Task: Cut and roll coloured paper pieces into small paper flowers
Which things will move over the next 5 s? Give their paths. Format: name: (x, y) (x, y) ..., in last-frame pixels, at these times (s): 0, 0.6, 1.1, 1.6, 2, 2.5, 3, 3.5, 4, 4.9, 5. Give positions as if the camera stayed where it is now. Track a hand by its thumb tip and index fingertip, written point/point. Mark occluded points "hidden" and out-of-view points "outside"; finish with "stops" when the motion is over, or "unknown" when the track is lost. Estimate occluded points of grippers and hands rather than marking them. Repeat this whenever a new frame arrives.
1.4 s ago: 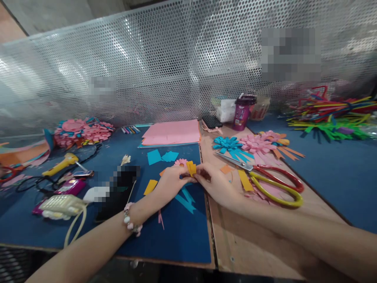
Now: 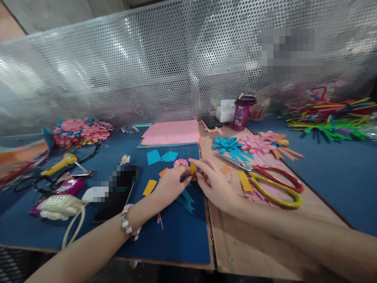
bunch of yellow paper strips: (193, 171) (197, 169) (197, 169) (188, 160) (192, 165) (186, 158) (192, 164) (190, 161) (194, 168) stops
left hand: (190, 177)/(193, 175) (191, 177)/(195, 177) (195, 174)/(196, 181) (190, 166)/(188, 167) (193, 170)/(189, 170) (190, 168)/(185, 167) (194, 172)/(188, 171) (192, 169)/(187, 169) (195, 174)/(191, 175) stops
right hand: (199, 174)/(189, 159) (197, 170)/(196, 166) (199, 165)/(197, 166) (201, 162)/(199, 164) (198, 165)/(196, 166) (203, 160)/(203, 162) (198, 165)/(199, 166) (201, 162)/(200, 165) (198, 165)/(199, 168) (198, 167)/(194, 173) (198, 168)/(193, 174)

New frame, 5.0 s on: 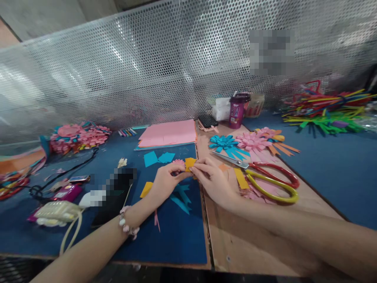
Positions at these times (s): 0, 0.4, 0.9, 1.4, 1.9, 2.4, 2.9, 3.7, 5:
bunch of yellow paper strips: (190, 165) (190, 166) (187, 168) (187, 169) (184, 168) (142, 204) (148, 206) (146, 190) (191, 165)
left hand: (191, 173)/(189, 175) (192, 176)/(193, 178) (189, 174)/(191, 175) (190, 178)/(192, 178) (184, 170)/(182, 170) (143, 201)/(139, 206) (150, 206)/(146, 212) (148, 188)/(145, 193) (191, 168)/(191, 167)
right hand: (193, 168)/(189, 174) (193, 170)/(191, 173) (192, 173)/(186, 177) (195, 176)/(189, 182) (190, 174)/(184, 174) (191, 171)/(184, 172) (192, 174)/(186, 171) (192, 174)/(186, 170) (195, 167)/(187, 155)

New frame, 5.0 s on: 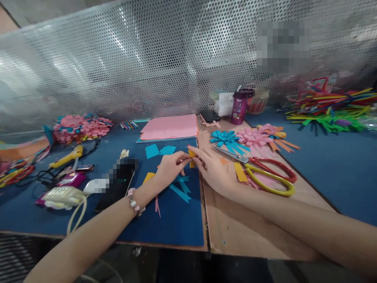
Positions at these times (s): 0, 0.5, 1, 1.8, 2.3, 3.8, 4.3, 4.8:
bunch of yellow paper strips: (192, 157) (191, 159) (192, 158) (192, 159) (162, 169) (150, 193) stops
thin pink paper strips: (157, 206) (157, 206) (157, 206) (157, 206) (157, 206) (151, 195) stops
left hand: (192, 160)/(192, 160) (191, 160)/(192, 156) (191, 160)/(193, 164) (190, 160)/(193, 157) (161, 167)/(159, 168) (151, 191)/(149, 191) stops
right hand: (196, 159)/(188, 147) (197, 159)/(187, 148) (198, 159)/(191, 147) (194, 159)/(192, 159) (186, 186)/(175, 181) (169, 209)/(161, 202) (166, 211)/(161, 205) (168, 196)/(168, 193)

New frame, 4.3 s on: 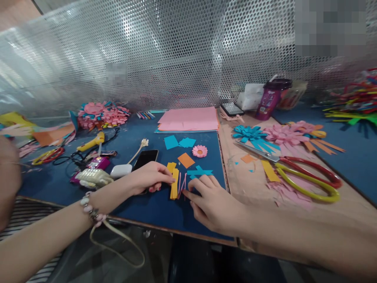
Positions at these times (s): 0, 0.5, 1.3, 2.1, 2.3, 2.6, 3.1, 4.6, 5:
right hand: (193, 203)/(185, 195) (193, 188)/(191, 185) (192, 191)/(187, 187) (191, 196)/(187, 194) (192, 200)/(187, 196) (193, 204)/(198, 205) (189, 198)/(186, 191) (187, 200)/(182, 192) (187, 201)/(183, 193)

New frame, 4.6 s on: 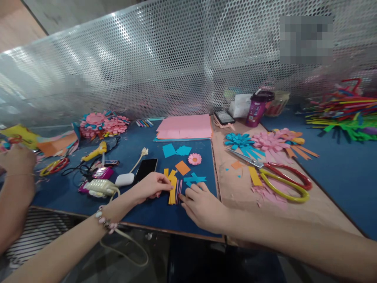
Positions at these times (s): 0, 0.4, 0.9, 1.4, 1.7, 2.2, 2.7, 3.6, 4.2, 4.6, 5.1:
bunch of yellow paper strips: (173, 187) (172, 187) (172, 187) (173, 187) (173, 187) (172, 187) (173, 185) (208, 156) (207, 158) (206, 161) (206, 162)
left hand: (176, 187)/(171, 188) (176, 187)/(171, 188) (175, 187)/(171, 188) (176, 187)/(171, 188) (176, 186)/(171, 188) (176, 187)/(171, 188) (175, 182)/(170, 184) (207, 157)/(205, 157) (207, 160)/(208, 157) (207, 162)/(211, 154) (208, 164)/(211, 156)
right hand: (183, 205)/(179, 197) (184, 206)/(180, 198) (185, 203)/(183, 198) (189, 194)/(188, 200) (198, 172)/(194, 185) (197, 174)/(194, 187) (195, 176)/(190, 183) (209, 160)/(209, 161) (209, 161)/(208, 164) (208, 164)/(206, 167) (206, 165)/(206, 169)

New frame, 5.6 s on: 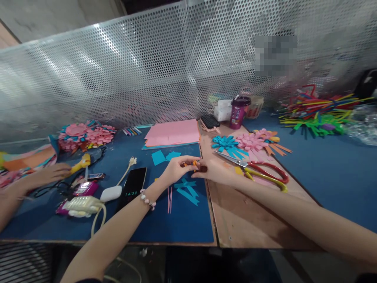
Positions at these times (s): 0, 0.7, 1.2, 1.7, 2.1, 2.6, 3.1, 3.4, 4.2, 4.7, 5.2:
left hand: (197, 168)/(199, 159) (197, 168)/(199, 158) (197, 168)/(200, 160) (196, 167)/(198, 156) (195, 166)/(197, 156) (193, 163)/(194, 150) (193, 164)/(196, 159) (193, 164)/(192, 160) (193, 163)/(193, 160) (192, 163)/(194, 158) (193, 163)/(194, 156)
right hand: (192, 176)/(195, 173) (193, 175)/(193, 175) (193, 176)/(194, 176) (193, 176)/(193, 174) (196, 175)/(195, 175) (196, 167)/(196, 170) (198, 165)/(198, 170) (197, 167)/(195, 171) (195, 173)/(192, 172) (194, 171)/(192, 170) (195, 169)/(194, 168)

